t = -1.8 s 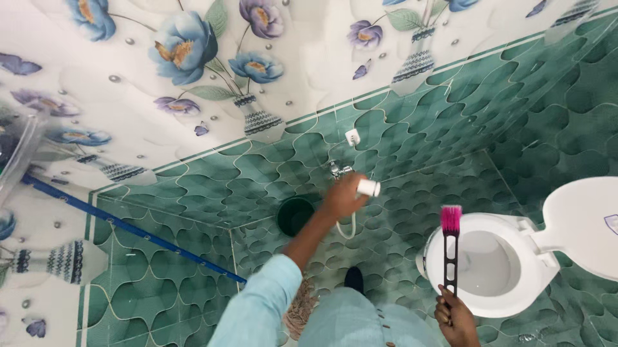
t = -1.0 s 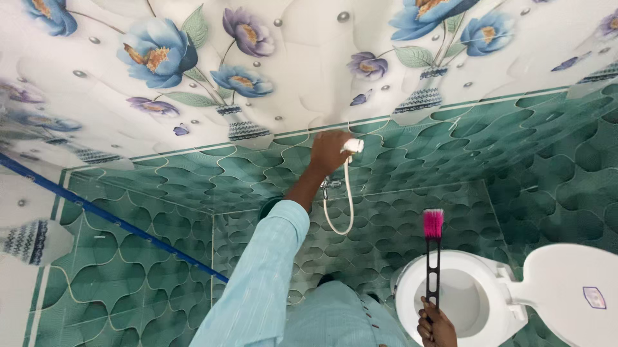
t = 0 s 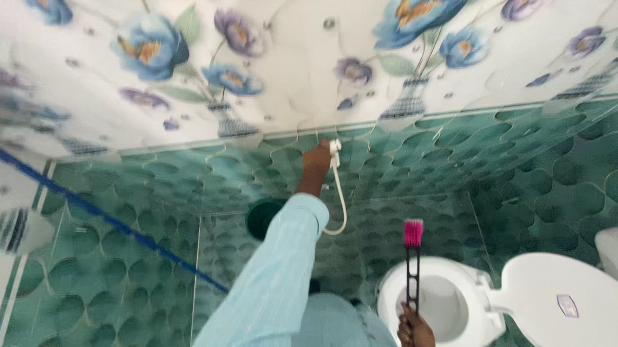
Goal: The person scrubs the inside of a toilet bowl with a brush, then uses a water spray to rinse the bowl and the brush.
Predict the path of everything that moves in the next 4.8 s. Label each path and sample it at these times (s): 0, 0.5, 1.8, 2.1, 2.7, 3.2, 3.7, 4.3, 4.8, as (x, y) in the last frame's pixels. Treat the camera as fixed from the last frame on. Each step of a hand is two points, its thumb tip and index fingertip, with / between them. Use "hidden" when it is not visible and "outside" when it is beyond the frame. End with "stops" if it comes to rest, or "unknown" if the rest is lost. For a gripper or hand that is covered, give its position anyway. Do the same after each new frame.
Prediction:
white handheld bidet sprayer: (334, 149) (334, 146) (310, 165) stops
black toilet brush with pink bristles: (412, 262) (399, 261) outside outside outside hidden hidden hidden hidden
left hand: (333, 152)/(325, 142) (332, 153)/(323, 133) outside/(337, 314) outside/(325, 324) outside outside outside outside outside
right hand: (404, 302)/(399, 299) (397, 308)/(392, 303) outside outside outside outside outside outside outside

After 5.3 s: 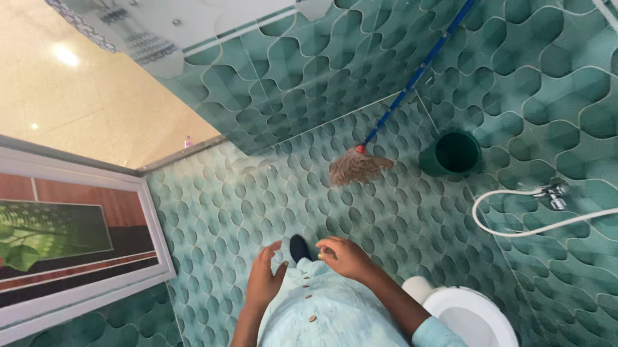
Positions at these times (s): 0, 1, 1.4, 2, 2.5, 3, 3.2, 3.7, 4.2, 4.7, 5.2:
left hand: (287, 263)/(276, 246) (281, 298)/(281, 270) (293, 291)/(293, 263) (286, 299)/(280, 271) (272, 344)/(251, 322) outside outside outside outside outside outside
right hand: (321, 257)/(319, 247) (312, 289)/(310, 278) (318, 289)/(315, 277) (319, 273)/(315, 262) (291, 282)/(283, 275) (285, 313)/(277, 309) (285, 327)/(277, 327) (306, 321)/(296, 321) outside outside outside

